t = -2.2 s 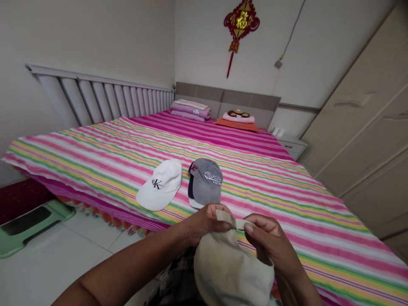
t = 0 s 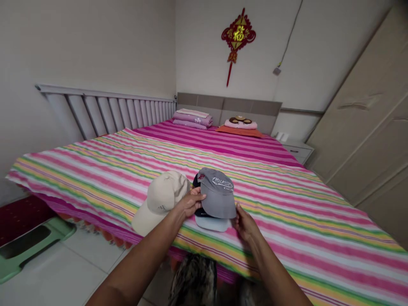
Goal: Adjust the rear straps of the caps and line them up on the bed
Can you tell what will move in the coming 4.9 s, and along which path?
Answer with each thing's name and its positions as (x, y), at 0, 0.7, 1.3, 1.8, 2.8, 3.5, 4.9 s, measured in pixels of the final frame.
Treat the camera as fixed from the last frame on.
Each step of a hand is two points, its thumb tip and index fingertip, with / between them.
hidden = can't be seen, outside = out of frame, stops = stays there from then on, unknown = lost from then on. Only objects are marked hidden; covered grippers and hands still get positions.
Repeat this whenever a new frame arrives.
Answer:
gray cap with white lettering: (217, 192) (247, 267) outside outside outside outside (165, 189)
left hand: (209, 197)/(209, 193) (223, 221)/(238, 215) (260, 276)/(258, 262) (256, 270)/(250, 274) (255, 268)/(247, 273) (257, 274)/(248, 274) (165, 148)/(164, 150)

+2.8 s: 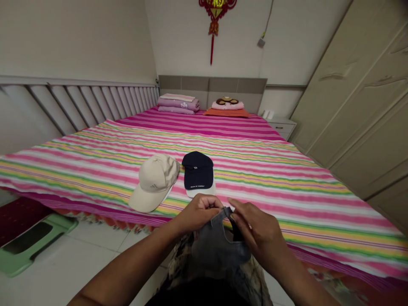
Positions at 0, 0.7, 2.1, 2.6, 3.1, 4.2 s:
gray cap with white lettering: (220, 244) (223, 246) (152, 169) (152, 173) (155, 178) (155, 178)
navy baseball cap: (198, 170) (198, 170) (198, 170) (198, 170) (197, 167) (223, 222)
left hand: (225, 210)/(221, 216) (226, 213)/(221, 217) (146, 131)/(146, 134) (177, 183)/(177, 174) (192, 175)/(187, 172) (193, 204)/(204, 198)
right hand: (236, 214)/(228, 205) (231, 211)/(228, 202) (185, 144)/(187, 148) (212, 182)/(212, 190) unknown

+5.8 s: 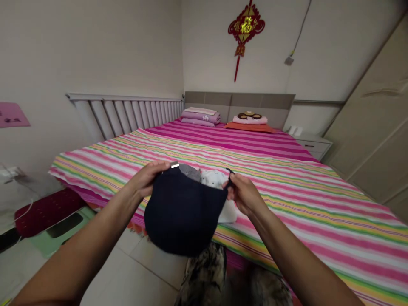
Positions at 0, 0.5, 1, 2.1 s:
navy baseball cap: (184, 211) (180, 186) (177, 189) (177, 189)
white cap with small dark pony logo: (218, 183) (218, 183) (216, 191) hidden
left hand: (174, 167)/(173, 169) (188, 187)/(187, 172) unknown
right hand: (228, 171)/(227, 181) (230, 192)/(231, 198) (228, 199)/(228, 204) (285, 256)/(274, 248)

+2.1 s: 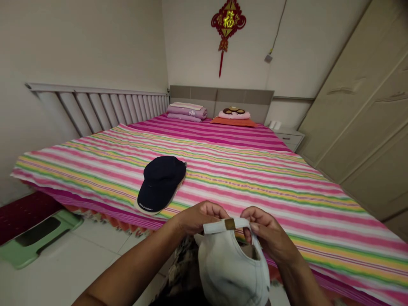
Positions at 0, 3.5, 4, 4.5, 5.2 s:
navy baseball cap: (161, 182) (187, 181) (191, 186) (192, 184) (194, 181)
white cap with small dark pony logo: (232, 265) (171, 175) (176, 175) (177, 176) (179, 177)
left hand: (224, 221)/(228, 223) (164, 173)/(166, 174) (168, 174)/(170, 175) unknown
right hand: (249, 223)/(243, 219) (187, 170)/(184, 173) (191, 169)/(186, 172) unknown

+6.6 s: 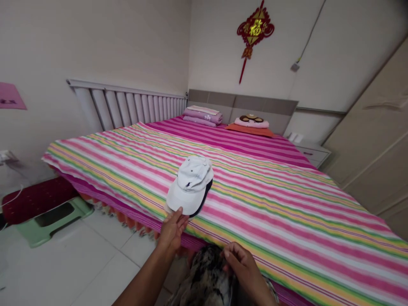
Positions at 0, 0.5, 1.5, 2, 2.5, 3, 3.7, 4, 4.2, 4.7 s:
white cap with small dark pony logo: (191, 184) (204, 196) (255, 283) (257, 299) (249, 292) (246, 303) outside outside outside outside
left hand: (183, 209)/(180, 209) (200, 243)/(198, 231) (210, 222)/(212, 224) (229, 245)/(231, 241) (249, 246)/(249, 240) (236, 248)/(252, 250) (274, 283)/(280, 261) (277, 272)/(278, 256) (267, 254)/(270, 242) (267, 252)/(271, 243)
right hand: (224, 247)/(225, 258) (244, 217)/(221, 207) (304, 305)/(273, 268) outside/(299, 295) (315, 302)/(308, 301) (310, 297)/(299, 289) (271, 275)/(277, 274) (287, 272)/(282, 273) (320, 289)/(301, 284) (326, 275)/(299, 280)

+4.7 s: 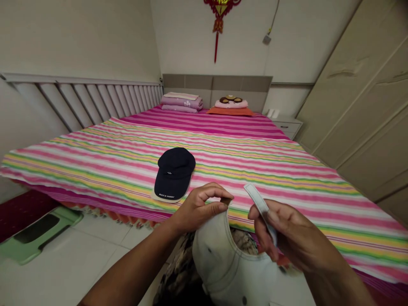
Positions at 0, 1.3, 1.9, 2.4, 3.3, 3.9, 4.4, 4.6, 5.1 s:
white cap with small dark pony logo: (235, 266) (216, 261) (218, 262) (215, 259) (217, 261) (220, 261) (223, 260) (220, 262) (217, 263)
left hand: (229, 206)/(234, 199) (229, 220)/(231, 203) (230, 218)/(234, 204) (226, 212)/(226, 199) (227, 221)/(224, 209) (225, 219)/(222, 206) (223, 213)/(224, 204) (217, 202)/(221, 203) (220, 214)/(219, 207)
right hand: (266, 209)/(250, 218) (234, 208)/(236, 221) (234, 208)/(237, 221) (234, 207)/(238, 223) (232, 218)/(233, 225) (237, 211)/(234, 228) (231, 209)/(234, 219) (230, 206)/(232, 215) (224, 209)/(228, 216)

